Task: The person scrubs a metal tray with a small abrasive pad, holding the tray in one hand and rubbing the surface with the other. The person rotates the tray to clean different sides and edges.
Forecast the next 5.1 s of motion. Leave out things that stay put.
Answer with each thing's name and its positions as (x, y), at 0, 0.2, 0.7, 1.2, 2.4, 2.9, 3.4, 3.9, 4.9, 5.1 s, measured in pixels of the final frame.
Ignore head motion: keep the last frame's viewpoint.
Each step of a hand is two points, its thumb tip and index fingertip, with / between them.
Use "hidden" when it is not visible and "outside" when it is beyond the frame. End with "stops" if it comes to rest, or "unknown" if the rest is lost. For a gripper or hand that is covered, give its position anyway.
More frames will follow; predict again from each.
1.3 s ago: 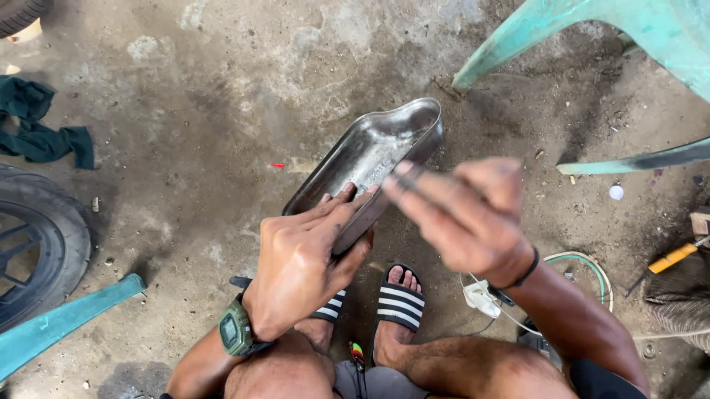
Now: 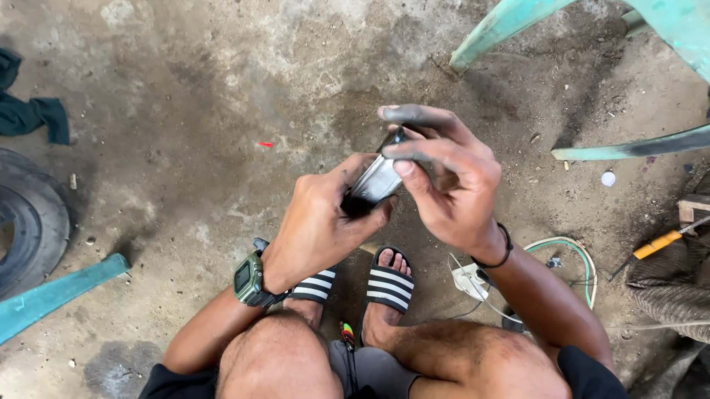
metal tray: (377, 177) (383, 184) (390, 191) (385, 168) (367, 157) (367, 163) (366, 165) (373, 171) stops
small dark abrasive pad: (397, 135) (409, 146) (420, 141) (416, 150) (404, 152) (397, 165) (394, 166) (405, 170) (408, 160) (398, 171)
left hand: (385, 206)/(383, 168) (393, 213)/(390, 164) (387, 239)/(387, 156) (387, 215)/(390, 159) (372, 209)/(382, 152) (373, 214)/(384, 162) (371, 217)/(381, 163) (376, 223)/(389, 173) stops
right hand: (404, 163)/(387, 152) (408, 148)/(394, 141) (427, 136)/(414, 139) (412, 168)/(404, 152) (385, 157)/(396, 158) (378, 167)/(387, 165) (377, 170)/(381, 171) (382, 171)/(397, 174) (384, 168)/(411, 156) (378, 173)/(399, 165)

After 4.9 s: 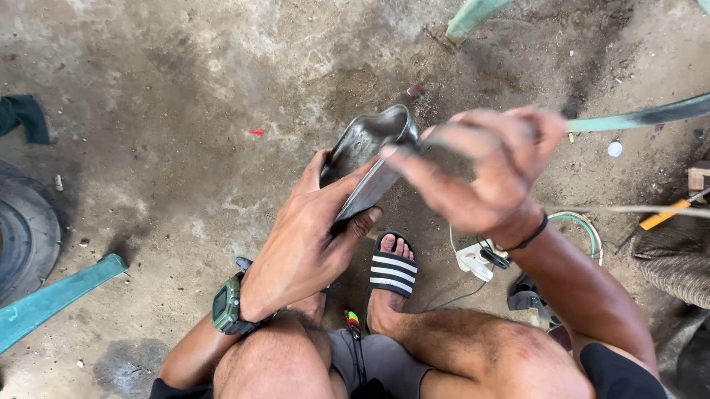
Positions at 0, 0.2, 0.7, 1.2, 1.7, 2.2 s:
small dark abrasive pad: (407, 147) (397, 159) (398, 158) (404, 150) (391, 164) (400, 152)
left hand: (374, 214)/(386, 160) (374, 215)/(386, 161) (371, 214)/(381, 151) stops
right hand: (382, 157)/(411, 143) (375, 163)/(398, 154) (375, 168)/(403, 151) (379, 155)/(396, 152) (372, 171)/(390, 161) (378, 159)/(397, 151)

